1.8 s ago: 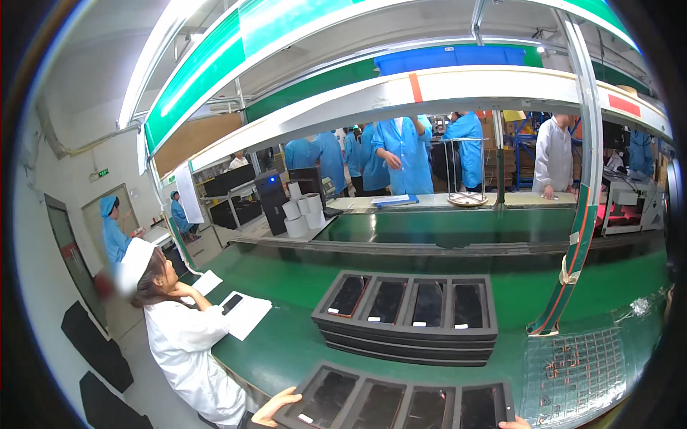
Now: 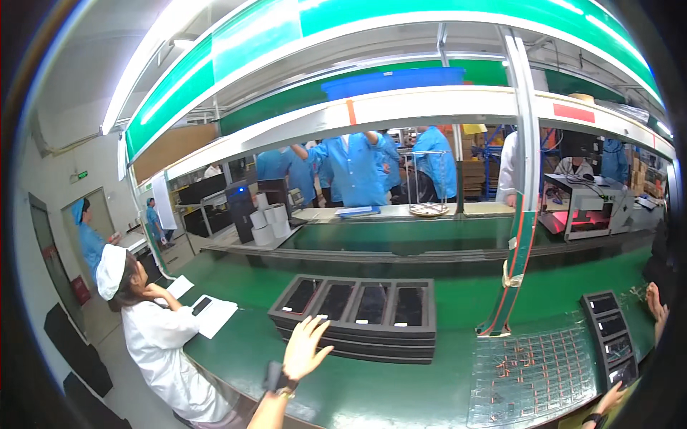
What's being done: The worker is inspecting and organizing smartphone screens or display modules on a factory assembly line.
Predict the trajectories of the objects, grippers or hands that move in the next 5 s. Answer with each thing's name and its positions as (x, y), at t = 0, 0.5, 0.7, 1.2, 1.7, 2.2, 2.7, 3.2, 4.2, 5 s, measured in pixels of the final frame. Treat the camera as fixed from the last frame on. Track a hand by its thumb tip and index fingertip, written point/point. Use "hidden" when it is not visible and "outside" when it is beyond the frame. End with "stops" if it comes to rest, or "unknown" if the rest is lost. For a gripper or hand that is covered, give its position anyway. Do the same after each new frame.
black foam tray: (355, 304) (352, 339) (346, 391) (367, 393) (371, 401) stops
orange-edged smartphone: (301, 296) (301, 296) (301, 296) (301, 296) (304, 374) (334, 380) (341, 386) (340, 383) (372, 394) (376, 392)
orange-edged smartphone: (408, 307) (408, 307) (408, 307) (408, 307) (414, 389) (376, 387) (375, 391) (366, 387) (376, 386) (375, 388)
orange-edged smartphone: (335, 301) (335, 301) (335, 301) (335, 301) (335, 301) (335, 301) (341, 397) (338, 392) (372, 402) (371, 400)
orange-edged smartphone: (371, 305) (371, 305) (371, 305) (371, 305) (371, 305) (371, 305) (375, 402) (366, 394) (376, 393) (372, 394)
left hand: (334, 348)/(329, 323) (333, 377)/(336, 364) (323, 425)/(329, 416) (336, 417)/(325, 398) (311, 386)/(301, 372) (343, 397)/(330, 375) (344, 396)/(340, 381) (348, 390)/(355, 384) (370, 410)/(372, 385) (366, 410)/(343, 378)

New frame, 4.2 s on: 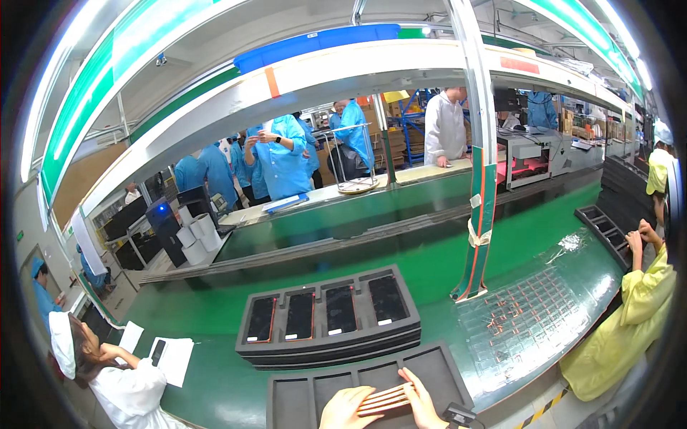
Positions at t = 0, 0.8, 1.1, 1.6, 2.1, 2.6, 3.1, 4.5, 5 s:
orange-edged smartphone: (383, 404) (407, 385) (408, 384) (407, 383) (406, 383) (402, 384) hidden (357, 380) (355, 374)
orange-edged smartphone: (384, 410) (403, 393) (405, 391) (405, 390) (403, 390) (399, 392) hidden (370, 393) (366, 390)
orange-edged smartphone: (382, 399) (388, 392) (388, 393) (388, 393) (388, 392) (386, 393) hidden (372, 386) (369, 386)
small orange SIM card trays: hidden hidden hidden hidden hidden (497, 355) (500, 360) (457, 370) (374, 394)
left hand: (381, 415)/(372, 391) (376, 416)/(337, 393) stops
right hand: (409, 388)/(406, 372) (530, 363)/(528, 353) (520, 379)/(511, 369) (518, 380)/(513, 372) (514, 368)/(514, 364) (503, 360)/(503, 355) (510, 362)/(505, 357) (462, 374)/(459, 371) (384, 399)/(379, 392)

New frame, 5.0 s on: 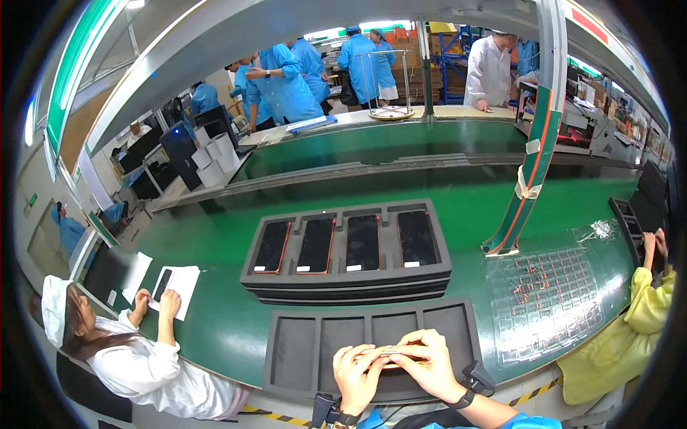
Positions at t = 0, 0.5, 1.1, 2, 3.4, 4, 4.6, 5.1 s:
orange-edged smartphone: (391, 359) (389, 362) (401, 362) (398, 359) (405, 352) stops
orange-edged smartphone: (391, 349) (389, 351) (401, 350) (396, 346) (404, 340) stops
orange-edged smartphone: (391, 366) (389, 367) (402, 368) (398, 365) (405, 359) stops
orange-edged smartphone: (391, 354) (389, 356) (401, 357) (397, 353) (405, 347) stops
right hand: (396, 358)/(392, 349) (398, 358)/(398, 348) (424, 347)/(422, 343) (399, 340)/(401, 334) (426, 343)/(425, 342) (421, 352)/(419, 341) (428, 344)/(433, 338) (427, 351)/(431, 347)

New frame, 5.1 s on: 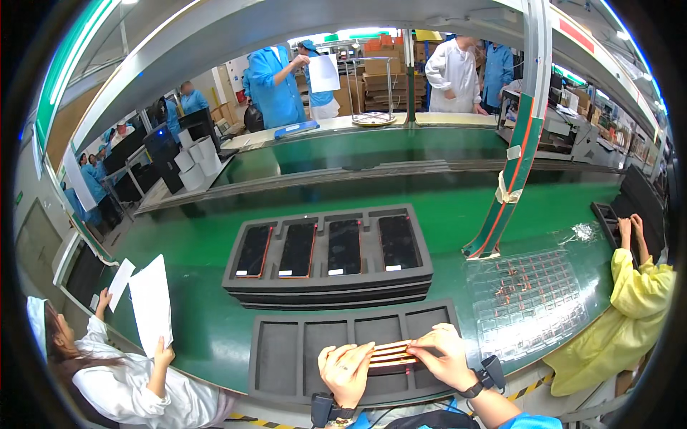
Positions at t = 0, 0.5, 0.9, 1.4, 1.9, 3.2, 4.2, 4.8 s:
orange-edged smartphone: (389, 357) (387, 357) (389, 353) (401, 346) (402, 347) (395, 349) (392, 356) (398, 342)
orange-edged smartphone: (390, 364) (389, 364) (390, 358) (402, 351) (403, 353) (396, 354) (392, 363) (398, 347)
left hand: (372, 353)/(372, 345) (371, 352)/(371, 344) (371, 352)/(370, 342) (375, 352)/(374, 340) (376, 352)/(375, 339) (372, 352)/(371, 343) (369, 352)/(371, 345) (370, 369)/(376, 334)
right hand: (412, 351)/(415, 348) (403, 362)/(405, 357) (388, 366)/(392, 351) (407, 354)/(411, 350) (410, 358)/(410, 356) (406, 359)/(408, 357) (408, 366)/(408, 361) (406, 363)/(410, 355)

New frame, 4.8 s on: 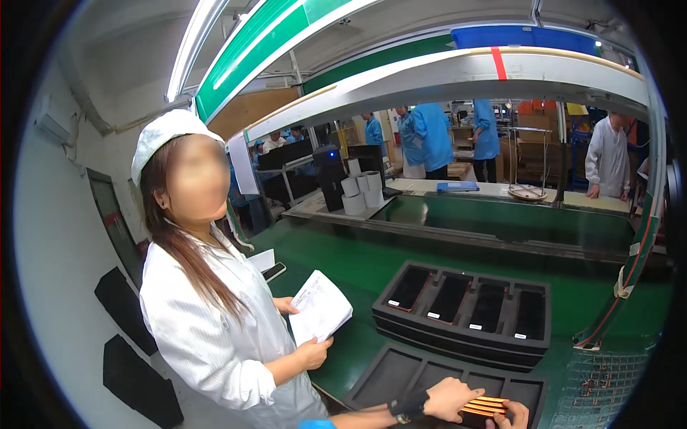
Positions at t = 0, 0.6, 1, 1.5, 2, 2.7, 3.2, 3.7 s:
black foam tray: (453, 395) (453, 395) (453, 395) (453, 395) (453, 395) (456, 399) (508, 414) hidden
orange-edged smartphone: (483, 409) (447, 392) (428, 394) (432, 403) (389, 376) (388, 385) stops
orange-edged smartphone: (486, 399) (473, 396) (497, 404) (479, 403) (521, 409) (515, 414) stops
orange-edged smartphone: (481, 413) (439, 388) (411, 384) (418, 391) (428, 403) stops
orange-edged smartphone: (484, 403) (464, 397) (487, 407) (469, 410) (478, 413) stops
left hand: (458, 418)/(479, 390) (448, 394)/(437, 388) (419, 396)/(409, 385) (407, 400)/(399, 389) (349, 363)/(337, 354) (349, 379)/(345, 371) (388, 398)/(383, 393) (535, 408)/(561, 410)
right hand: (491, 421)/(499, 414) (462, 412)/(476, 397) (487, 417)/(511, 399) (474, 419)/(499, 401) (511, 428)/(534, 408) outside/(547, 412) outside/(573, 418) unknown

